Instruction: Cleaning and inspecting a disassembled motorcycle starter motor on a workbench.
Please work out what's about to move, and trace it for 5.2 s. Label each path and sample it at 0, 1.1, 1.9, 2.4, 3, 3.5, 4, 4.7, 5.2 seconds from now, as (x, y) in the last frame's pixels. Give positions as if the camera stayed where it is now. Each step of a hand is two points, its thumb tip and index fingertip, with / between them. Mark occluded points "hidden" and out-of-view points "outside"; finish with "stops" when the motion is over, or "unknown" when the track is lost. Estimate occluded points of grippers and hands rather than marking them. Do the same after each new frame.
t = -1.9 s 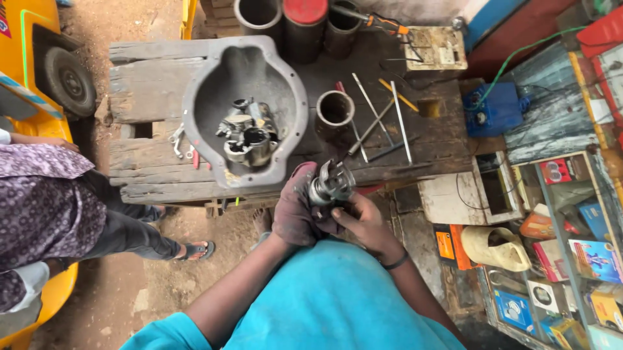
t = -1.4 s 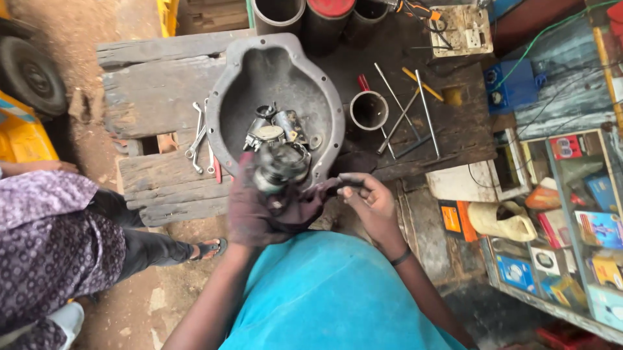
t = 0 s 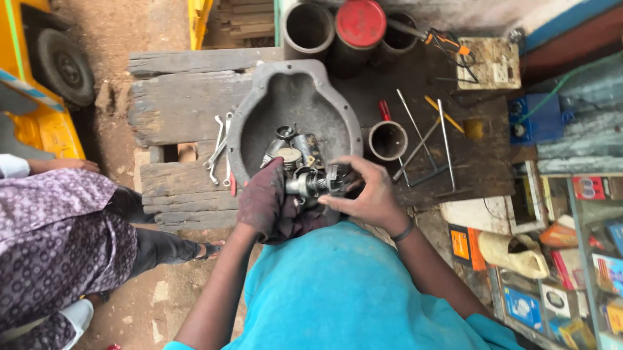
maroon cloth rag: (277, 206) (263, 202) (274, 196) (277, 192) (267, 197) (269, 221) (271, 246) (289, 245) (281, 245)
starter drive gear assembly: (319, 182) (329, 151) (325, 166) stops
armature with brush holder: (286, 162) (286, 162) (279, 162) (280, 162) (276, 159) (292, 172) (319, 202) (345, 218) (327, 238)
round metal end cap: (288, 155) (288, 155) hidden hidden (272, 156) (307, 156) (340, 193) (373, 214) (346, 238)
left hand: (279, 179)/(279, 158) (234, 159)/(249, 174) (253, 159)/(246, 146) (255, 160)/(248, 147) (247, 165)/(241, 163) (275, 191)/(270, 173) (316, 237)/(317, 205) (357, 254)/(347, 196) (334, 254)/(341, 211)
right hand: (322, 198)/(331, 162) (325, 165)/(334, 138) (293, 180)/(268, 160) (288, 178)/(268, 156) (276, 172)/(266, 148) (296, 198)/(281, 150) (318, 242)/(306, 173) (379, 251)/(359, 191) (358, 264)/(331, 227)

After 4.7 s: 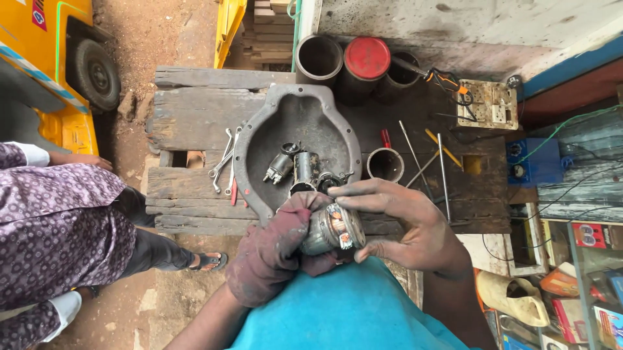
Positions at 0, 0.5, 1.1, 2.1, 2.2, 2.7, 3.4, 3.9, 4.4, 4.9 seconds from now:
maroon cloth rag: (273, 251) (267, 252) (261, 247) (254, 250) (252, 249) (262, 251) (286, 244) (296, 246) (297, 255) (302, 267)
armature with brush holder: (329, 229) (311, 249) (312, 238) (301, 244) (300, 245) (312, 242) (335, 209) (340, 208) (342, 213) (349, 222)
round metal end cap: (353, 226) (327, 246) (350, 210) (339, 172) (334, 167) (321, 160) (318, 152) stops
left hand: (337, 266)/(332, 209) (317, 266)/(328, 224) (313, 250)/(322, 222) (294, 222)/(314, 226) (292, 221)/(312, 224) (307, 256)/(309, 224) (344, 238)/(329, 198) (344, 241)/(332, 204) (331, 222)/(330, 205) (347, 210)/(344, 205)
right hand: (357, 262)/(342, 202) (336, 274)/(312, 233) (348, 249)/(343, 188) (330, 187)/(342, 159) (326, 179)/(341, 155) (318, 161)/(334, 140) (356, 219)/(343, 177) (359, 213)/(342, 180) (361, 222)/(344, 195) (362, 230)/(352, 204)

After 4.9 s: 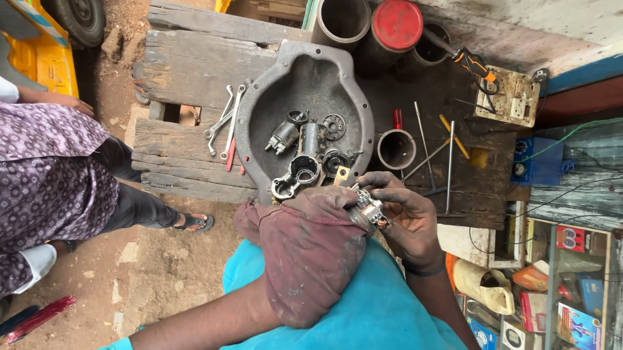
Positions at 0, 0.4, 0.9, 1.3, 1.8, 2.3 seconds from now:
maroon cloth rag: (307, 251) (307, 244) (299, 231) (299, 231) (300, 227) (307, 230)
armature with brush holder: (363, 211) (363, 210) (356, 218) (356, 224) (358, 218) (366, 222)
left hand: (361, 197)/(359, 191) (348, 205)/(353, 206) (352, 240)/(344, 196) (358, 255)/(348, 199) (354, 252)/(354, 218) (368, 256)/(359, 204)
right hand: (382, 225)/(373, 194) (384, 230)/(370, 196) (383, 237)/(372, 199) (388, 238)/(375, 192) (386, 221)/(370, 195) (389, 219)/(371, 200)

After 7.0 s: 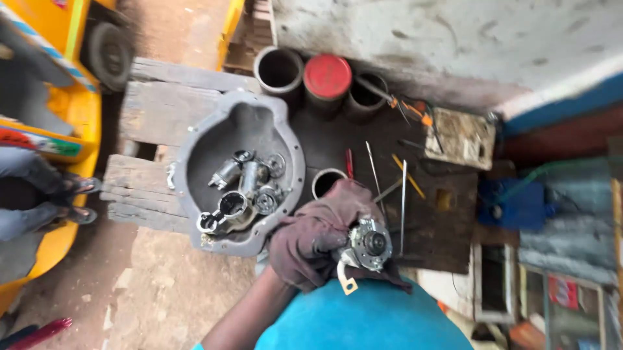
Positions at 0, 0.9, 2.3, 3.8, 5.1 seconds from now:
maroon cloth rag: (316, 233) (253, 304) (237, 303) (229, 310) (186, 323)
armature with brush holder: (366, 246) (310, 320) (294, 305) (285, 307) (252, 303)
small white cylindrical sleeve: hidden (224, 314) (265, 308) (330, 281) (313, 240)
left hand: (367, 229)/(368, 220) (263, 312)/(269, 306) (281, 310)/(287, 300) (274, 303)/(282, 293) (219, 310)/(251, 289)

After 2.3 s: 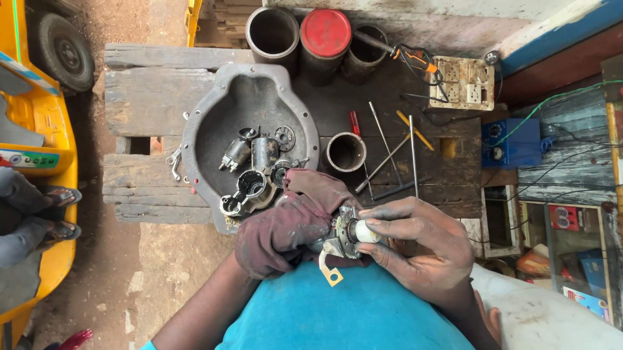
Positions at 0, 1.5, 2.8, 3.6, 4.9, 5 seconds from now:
maroon cloth rag: (287, 226) (287, 232) (274, 238) (271, 223) (320, 182) (328, 185)
armature with brush holder: (341, 233) (341, 234) (328, 225) (317, 198) (374, 146) (386, 148)
small white cylindrical sleeve: (367, 231) (448, 211) (371, 170) (372, 150) hidden hidden
left hand: (334, 236)/(339, 227) (335, 229)/(344, 220) (317, 228)/(340, 211) (332, 227)/(333, 202) (344, 181)/(353, 167) (356, 185)/(366, 167)
right hand: (358, 249)/(373, 225) (446, 222)/(453, 194) (379, 169)/(372, 168) (367, 156)/(377, 142) (379, 181)/(378, 149) (385, 183)/(385, 149)

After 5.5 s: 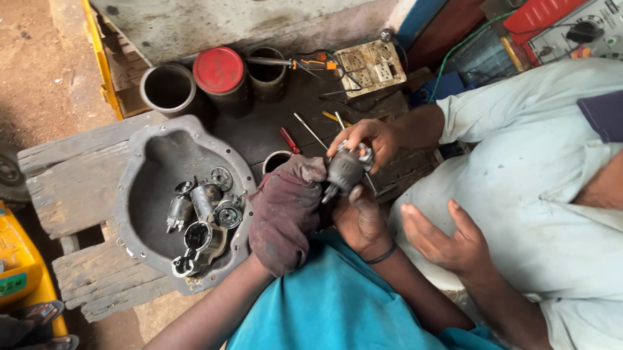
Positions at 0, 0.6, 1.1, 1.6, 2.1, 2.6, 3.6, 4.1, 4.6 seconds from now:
maroon cloth rag: (285, 212) (282, 215) (276, 205) (268, 223) (255, 215) (249, 204) (303, 208) (259, 209) (291, 174)
armature with brush holder: (346, 169) (467, 236) (467, 236) (467, 236) hidden hidden hidden hidden hidden
left hand: (314, 198)/(323, 180) (307, 205)/(316, 176) (307, 209)/(328, 184) (290, 194)/(299, 198) (258, 191)/(258, 177) (276, 197)/(266, 185) (310, 188)/(308, 179) (299, 176)/(295, 163) (306, 164)/(293, 152)
right hand: (356, 191)/(342, 167) (317, 201)/(318, 191) (305, 195)/(311, 188) (364, 231)/(305, 186) (302, 192)/(294, 159) (375, 165)/(347, 146) (301, 206)/(310, 152) (357, 200)/(299, 152) (376, 212)/(309, 184)

